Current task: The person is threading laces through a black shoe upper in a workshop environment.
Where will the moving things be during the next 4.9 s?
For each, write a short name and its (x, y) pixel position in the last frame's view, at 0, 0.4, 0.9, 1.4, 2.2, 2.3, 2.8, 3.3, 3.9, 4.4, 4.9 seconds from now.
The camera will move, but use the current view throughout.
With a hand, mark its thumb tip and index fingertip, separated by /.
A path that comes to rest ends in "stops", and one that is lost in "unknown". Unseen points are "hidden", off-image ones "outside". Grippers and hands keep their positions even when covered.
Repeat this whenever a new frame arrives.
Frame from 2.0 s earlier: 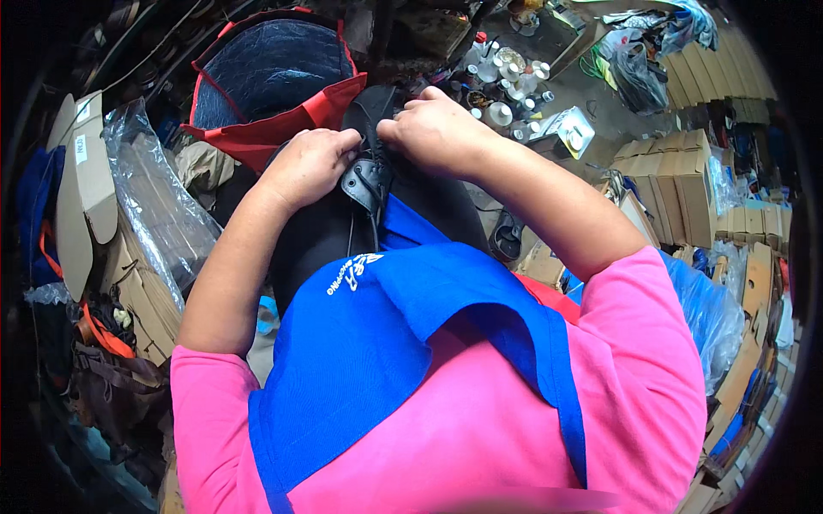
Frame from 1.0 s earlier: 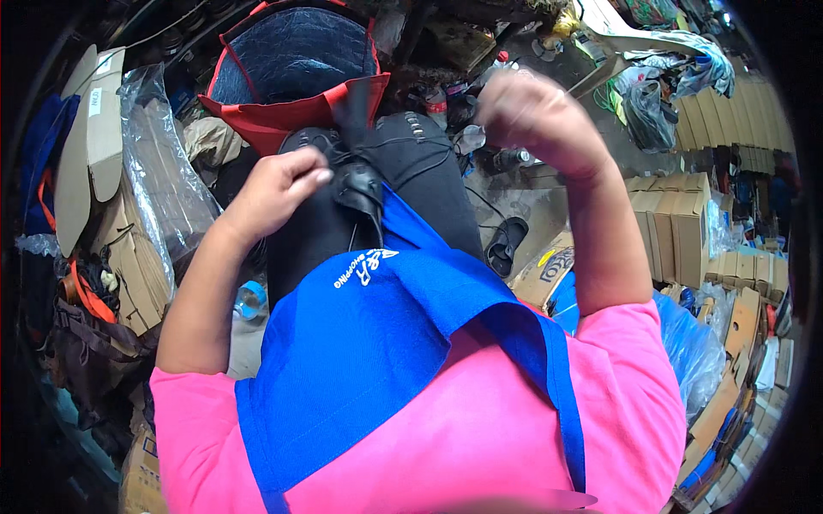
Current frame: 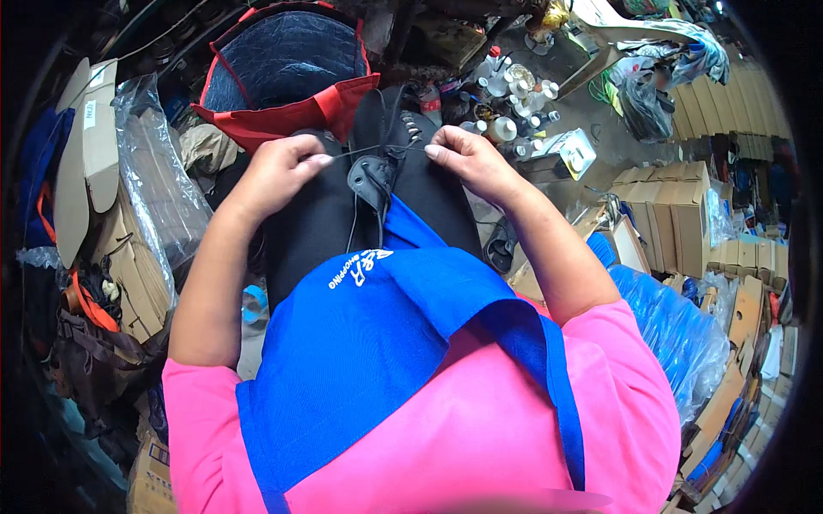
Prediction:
thin black lace thread: (392, 146) (404, 143) (407, 150) (405, 148) (391, 145) (391, 146) (392, 144) (393, 143) (381, 140) (416, 144) (414, 176)
left hand: (327, 162)/(317, 163) (214, 191)/(216, 198) (380, 138)/(393, 101) (386, 144)/(383, 133) (379, 148)/(400, 140) (376, 150)/(401, 141) (376, 138)/(392, 124) (361, 145)/(369, 109) (250, 98)/(272, 96) (242, 160)/(245, 154) (397, 211)/(362, 161)
right hand: (424, 155)/(432, 160) (452, 141)/(451, 146) (418, 139)/(414, 131) (420, 140)/(415, 132) (418, 160)/(408, 150) (418, 159)/(406, 151) (408, 152)/(408, 148) (410, 141)/(418, 133) (475, 91)/(464, 108) (488, 151)/(487, 133) (400, 115)/(411, 83)

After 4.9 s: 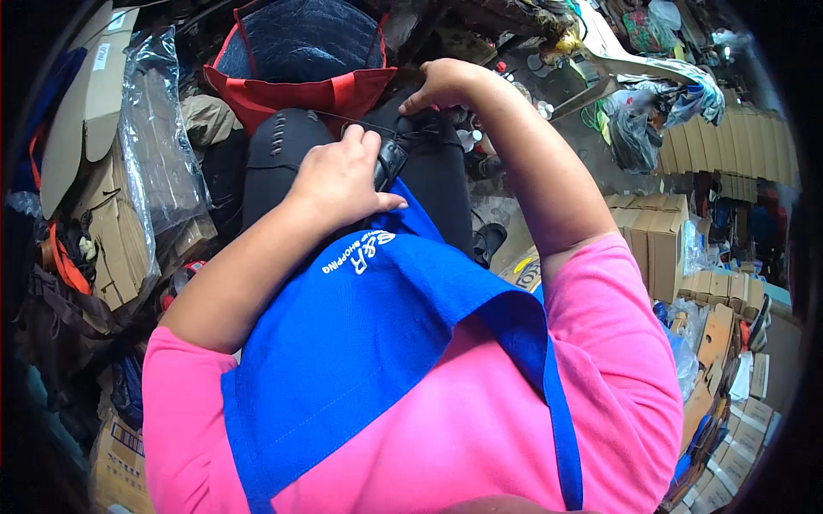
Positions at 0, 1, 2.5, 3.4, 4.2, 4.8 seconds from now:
black shoe upper: (390, 139) (379, 154) (385, 157) (375, 157) (378, 162) (377, 165)
thin black lace thread: (366, 123) (366, 123) (366, 123) (347, 144) (401, 139) (397, 154)
metal needle: hidden hidden hidden hidden (440, 151) (410, 146)
left hand: (394, 202)/(366, 150) (356, 220)/(364, 179) (344, 234)/(344, 214) (307, 110)/(314, 84) (403, 139)/(403, 109) (387, 132)/(395, 124)
right hand: (406, 111)/(419, 83) (404, 129)/(417, 135) (412, 143)/(438, 149) (395, 128)/(415, 112) (453, 177)/(470, 179) (435, 159)/(416, 145)

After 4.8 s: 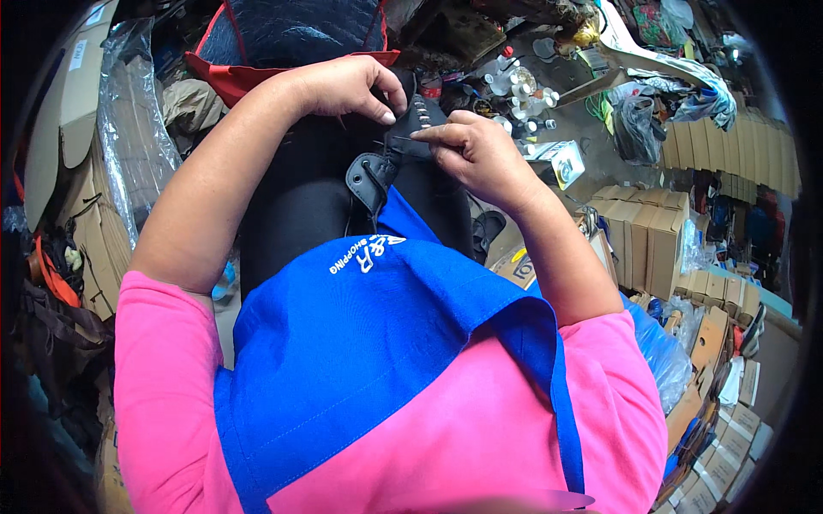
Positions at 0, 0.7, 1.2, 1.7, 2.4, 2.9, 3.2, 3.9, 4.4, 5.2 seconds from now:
black shoe upper: (377, 158) (379, 153) (378, 149) (378, 145) (379, 145) (375, 147) (376, 148) (372, 145) (376, 145) (359, 148)
thin black lace thread: (400, 148) (414, 147) (406, 149) (408, 149) (415, 153) (408, 154) (408, 154) (412, 152) (414, 136) (384, 129)
metal needle: (414, 139) (400, 133) (369, 135) (378, 133) (379, 136) (373, 139) (377, 138) (368, 135) hidden hidden
metal needle: hidden hidden hidden (377, 127) (387, 135) (408, 134) (404, 132) (411, 127) hidden hidden
left hand: (389, 123)/(398, 113) (385, 127)/(404, 114) (352, 83)/(369, 67) (342, 131)/(354, 121) (352, 137)/(370, 130) (355, 147)/(368, 127) (365, 141)/(368, 127) (353, 142)/(348, 133) (367, 134)/(367, 128) (158, 162)/(167, 155)
right hand: (441, 154)/(420, 137) (429, 142)/(410, 130) (413, 144)/(406, 135) (427, 152)/(406, 137) (430, 140)/(408, 133) (420, 148)/(404, 133) (407, 144)/(401, 130) (438, 152)/(468, 137) (462, 91)/(470, 84) (525, 119)/(523, 117)

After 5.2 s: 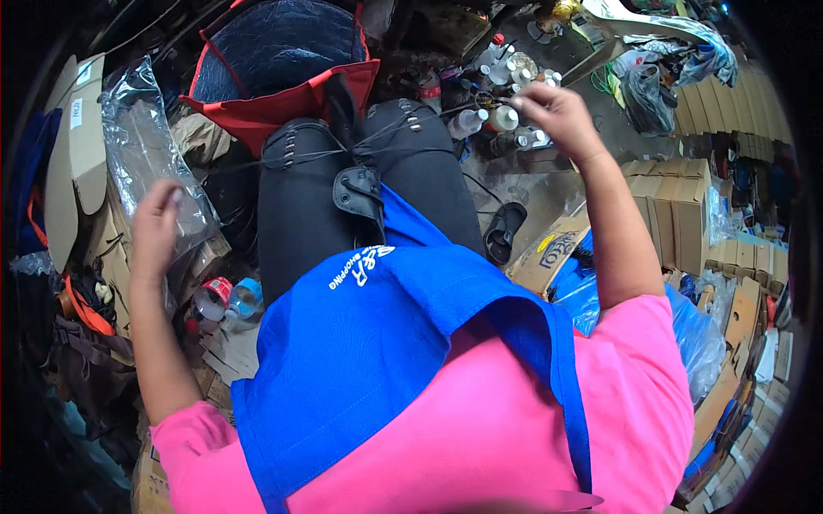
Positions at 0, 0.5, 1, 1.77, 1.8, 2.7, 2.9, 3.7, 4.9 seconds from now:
black shoe upper: (352, 161) (345, 166) (365, 151) (366, 151) (366, 151) (372, 156) (371, 157) (373, 157) (360, 159)
thin black lace thread: (373, 139) (369, 146) (395, 140) (397, 141) (397, 141) (402, 145) (399, 147) (386, 149) (389, 146)
left hand: (173, 198)/(180, 190) (232, 192)/(230, 183) (194, 172)/(197, 136) (289, 139)/(286, 100) (321, 135)/(318, 84) (378, 140)/(377, 132) (379, 142)/(378, 134) (369, 147)/(389, 137) (268, 162)/(259, 166)
right hand: (517, 105)/(515, 103) (484, 144)/(481, 133) (554, 153)/(553, 126) (463, 120)/(449, 110) (466, 118)/(452, 107) (424, 129)/(408, 124) (415, 136)/(404, 129) (418, 156)/(401, 150) (463, 81)/(454, 100)

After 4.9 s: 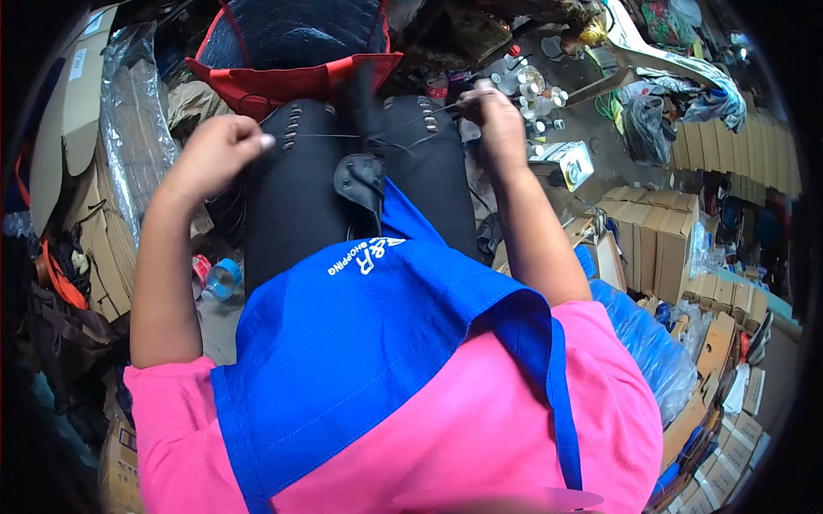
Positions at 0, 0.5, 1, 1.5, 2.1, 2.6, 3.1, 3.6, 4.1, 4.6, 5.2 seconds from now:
black shoe upper: (361, 152) (359, 145) (366, 140) (395, 136) (389, 133) (379, 157) (399, 148) (380, 165) (369, 167) (369, 162) (386, 163)
thin black lace thread: (392, 141) (387, 136) (400, 137) (400, 137) (400, 137) (400, 137) (400, 137) (387, 145) (380, 144) (295, 112) (341, 141)
left hand: (263, 144)/(253, 147) (265, 71)/(255, 112) (369, 191)/(344, 145) (365, 186)/(380, 132) (342, 158)/(360, 119) (347, 219)/(353, 190) (405, 195)/(388, 175) (375, 149)/(373, 137) (377, 151)/(376, 140) (203, 78)/(195, 85) (373, 212)/(376, 170)
right hand: (477, 85)/(464, 102) (496, 95)/(492, 125) (401, 114)/(381, 43) (417, 98)/(445, 106) (420, 112)/(441, 125) (397, 130)/(420, 137) (416, 117)/(436, 116) (399, 140)/(422, 126) (394, 149)/(421, 134) stops

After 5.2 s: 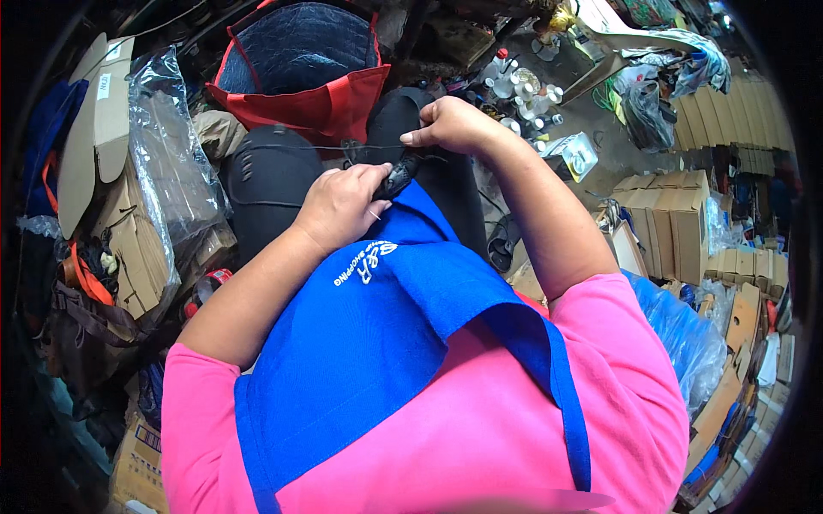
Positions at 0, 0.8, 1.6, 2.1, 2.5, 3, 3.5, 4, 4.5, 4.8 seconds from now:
thin black lace thread: (354, 146) (304, 136) (332, 190) (331, 190) (333, 191) (333, 194) (389, 149) (397, 144) (337, 141) (342, 147)
metal needle: hidden hidden (411, 148) (419, 144) (417, 144) (411, 147) (375, 143) hidden hidden hidden
left hand: (386, 207)/(386, 168) (413, 141)/(412, 116) (396, 137)/(408, 131) (395, 135)/(413, 131) (401, 135)/(414, 131) (396, 145)/(413, 131) (376, 155)/(375, 137) (387, 151)/(381, 145) (246, 125)/(249, 129) (260, 126)/(276, 109)
right hand: (403, 147)/(425, 140) (420, 164)/(431, 164) (442, 158)/(430, 147) (443, 150)/(428, 142) (446, 148)/(429, 140) (434, 150)/(418, 143) (396, 134)/(407, 116) (405, 129)/(435, 133) (398, 131)/(420, 123) (424, 155)/(422, 143)

